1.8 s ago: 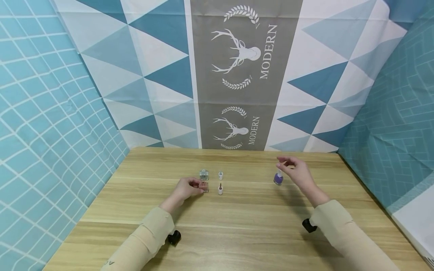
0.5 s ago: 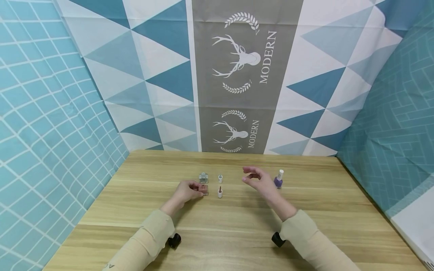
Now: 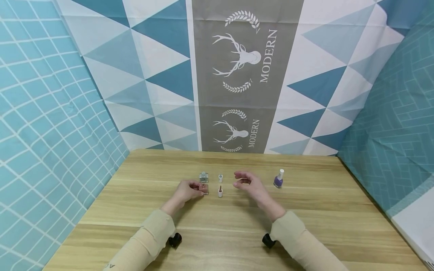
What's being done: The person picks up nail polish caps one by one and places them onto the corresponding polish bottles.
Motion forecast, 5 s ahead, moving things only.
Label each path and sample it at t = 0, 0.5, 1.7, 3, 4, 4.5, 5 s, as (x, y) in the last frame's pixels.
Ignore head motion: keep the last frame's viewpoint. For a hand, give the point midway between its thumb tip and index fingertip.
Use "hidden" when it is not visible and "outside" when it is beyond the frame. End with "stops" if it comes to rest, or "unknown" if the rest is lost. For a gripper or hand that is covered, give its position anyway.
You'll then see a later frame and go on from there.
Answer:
pink nail polish bottle: (204, 189) (204, 189) (204, 188) (206, 184) (213, 179) (220, 181) (231, 186)
white cap with pink brush: (220, 193) (220, 193) (220, 193) (234, 184) (258, 167) (268, 159) (273, 158)
left hand: (199, 193) (198, 193) (198, 193) (201, 187) (208, 181) (215, 181) (228, 187)
right hand: (231, 180) (223, 188) (216, 196) (229, 187) (255, 169) (264, 161) (271, 160)

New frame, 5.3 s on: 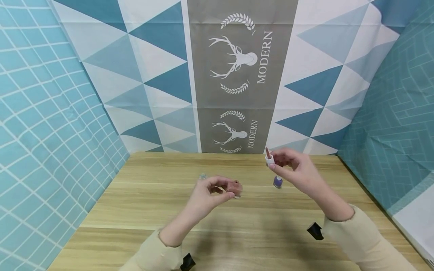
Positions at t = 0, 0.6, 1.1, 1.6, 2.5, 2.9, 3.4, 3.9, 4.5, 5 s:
pink nail polish bottle: (235, 188) (240, 189) (243, 189) (243, 190) (243, 191) (243, 192) (243, 193) stops
white cap with pink brush: (270, 160) (265, 167) (262, 170) (261, 172) (260, 175) (260, 177) (259, 178) (258, 179) (255, 181) (254, 182)
left hand: (231, 190) (237, 190) (239, 190) (239, 191) (239, 192) (239, 193) stops
right hand: (267, 163) (262, 169) (261, 172) (260, 174) (258, 176) (257, 178) (255, 180) (254, 181) (251, 183) (249, 182)

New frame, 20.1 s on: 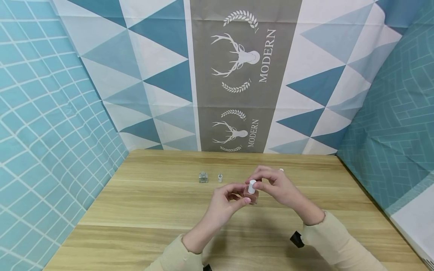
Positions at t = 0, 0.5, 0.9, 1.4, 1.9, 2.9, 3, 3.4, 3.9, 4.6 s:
pink nail polish bottle: (252, 196) (249, 192) (248, 191) (249, 190) (261, 183) (282, 184) (283, 185) (285, 187) (284, 190) (284, 192)
white cap with pink brush: (252, 187) (250, 184) (250, 182) (251, 184) (264, 174) (285, 178) (285, 178) (287, 180) (287, 184) (286, 186)
left hand: (247, 195) (246, 193) (246, 192) (247, 191) (239, 183) (205, 174) (204, 174) (200, 172) (199, 172) (199, 176)
right hand: (246, 186) (244, 184) (244, 182) (245, 184) (259, 174) (281, 175) (282, 176) (284, 178) (283, 182) (283, 185)

